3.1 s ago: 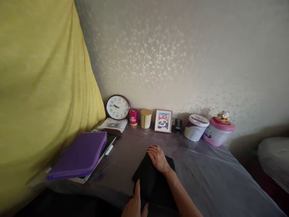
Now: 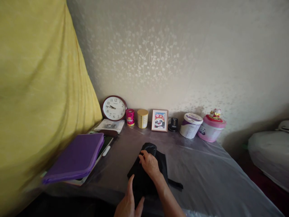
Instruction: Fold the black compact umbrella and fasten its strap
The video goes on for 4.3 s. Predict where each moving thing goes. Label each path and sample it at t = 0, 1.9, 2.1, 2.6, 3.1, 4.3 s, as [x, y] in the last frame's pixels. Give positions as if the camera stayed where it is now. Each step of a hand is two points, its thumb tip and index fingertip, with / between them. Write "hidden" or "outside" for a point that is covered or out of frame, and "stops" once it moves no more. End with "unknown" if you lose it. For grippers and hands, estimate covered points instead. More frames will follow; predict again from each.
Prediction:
right hand: [141, 156]/[141, 152] [170, 160]/[168, 159] [169, 161]/[167, 160] [167, 159]/[165, 161] [164, 156]/[163, 161] [144, 153]/[144, 148]

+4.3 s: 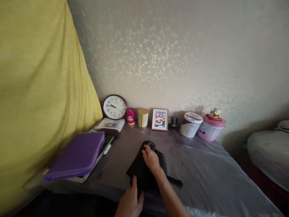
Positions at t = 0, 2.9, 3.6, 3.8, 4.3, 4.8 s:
left hand: [140, 192]/[134, 176] [142, 183]/[143, 184] [144, 184]/[140, 177] [145, 184]/[139, 175] [142, 186]/[138, 174] [141, 190]/[134, 176]
right hand: [144, 151]/[144, 146] [154, 175]/[151, 172] [171, 161]/[168, 166] [167, 164]/[166, 162] [145, 155]/[145, 152] [139, 159]/[140, 155]

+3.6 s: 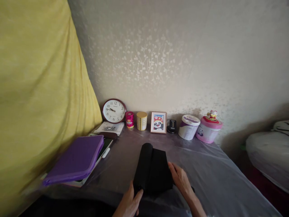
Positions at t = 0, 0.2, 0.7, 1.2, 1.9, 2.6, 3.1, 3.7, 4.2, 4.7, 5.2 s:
left hand: [142, 187]/[139, 180] [143, 187]/[137, 178] [140, 189]/[136, 177] [139, 193]/[132, 180] [139, 197]/[138, 175] [139, 196]/[134, 173] [140, 193]/[134, 176] [140, 192]/[134, 177] [139, 193]/[134, 178] [140, 192]/[135, 177] [140, 199]/[138, 179]
right hand: [169, 163]/[166, 168] [165, 166]/[165, 164] [143, 157]/[143, 154] [138, 162]/[138, 158] [140, 166]/[135, 167] [146, 146]/[144, 144] [167, 160]/[166, 157] [161, 171]/[163, 166] [145, 160]/[145, 155] [136, 166]/[136, 159] [136, 169]/[133, 164]

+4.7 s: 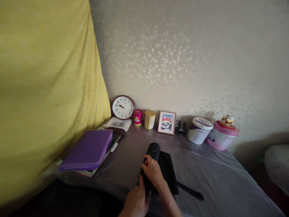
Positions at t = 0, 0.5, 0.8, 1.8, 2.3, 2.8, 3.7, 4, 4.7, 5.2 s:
left hand: [146, 191]/[141, 175] [147, 198]/[145, 178] [146, 197]/[145, 178] [145, 195]/[141, 172] [146, 194]/[141, 172] [146, 193]/[141, 172] [145, 191]/[140, 173] [145, 191]/[138, 173] [145, 198]/[143, 181] [146, 193]/[145, 181]
right hand: [144, 164]/[143, 157] [143, 167]/[140, 162] [143, 167]/[139, 163] [150, 150]/[146, 149] [171, 155]/[169, 153] [169, 168]/[169, 166] [144, 162]/[146, 154] [143, 164]/[143, 156] [140, 166]/[140, 162] [138, 169]/[137, 164]

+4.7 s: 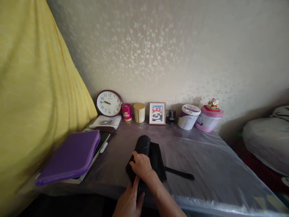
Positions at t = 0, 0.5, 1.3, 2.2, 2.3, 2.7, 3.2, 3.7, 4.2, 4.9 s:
left hand: [140, 191]/[138, 175] [141, 186]/[139, 174] [139, 186]/[135, 170] [139, 185]/[134, 166] [139, 185]/[134, 166] [139, 183]/[133, 165] [139, 183]/[132, 166] [137, 181]/[131, 166] [136, 182]/[130, 169] [135, 181]/[130, 166]
right hand: [133, 162]/[133, 157] [130, 165]/[129, 160] [131, 162]/[126, 161] [147, 138]/[147, 134] [155, 140]/[154, 136] [162, 153]/[159, 152] [151, 155]/[152, 150] [137, 153]/[139, 146] [132, 155]/[132, 153] [135, 159]/[130, 158]

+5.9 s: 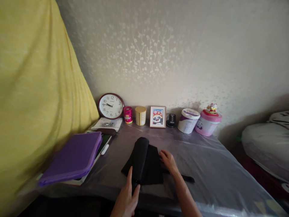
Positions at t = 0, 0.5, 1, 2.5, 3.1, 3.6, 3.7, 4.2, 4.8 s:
right hand: [162, 152]/[160, 150] [155, 160]/[156, 154] [141, 156]/[143, 149] [132, 171]/[128, 170] [135, 172]/[128, 170] [136, 148]/[133, 145] [138, 144]/[135, 141] [158, 153]/[156, 150] [145, 162]/[146, 153]

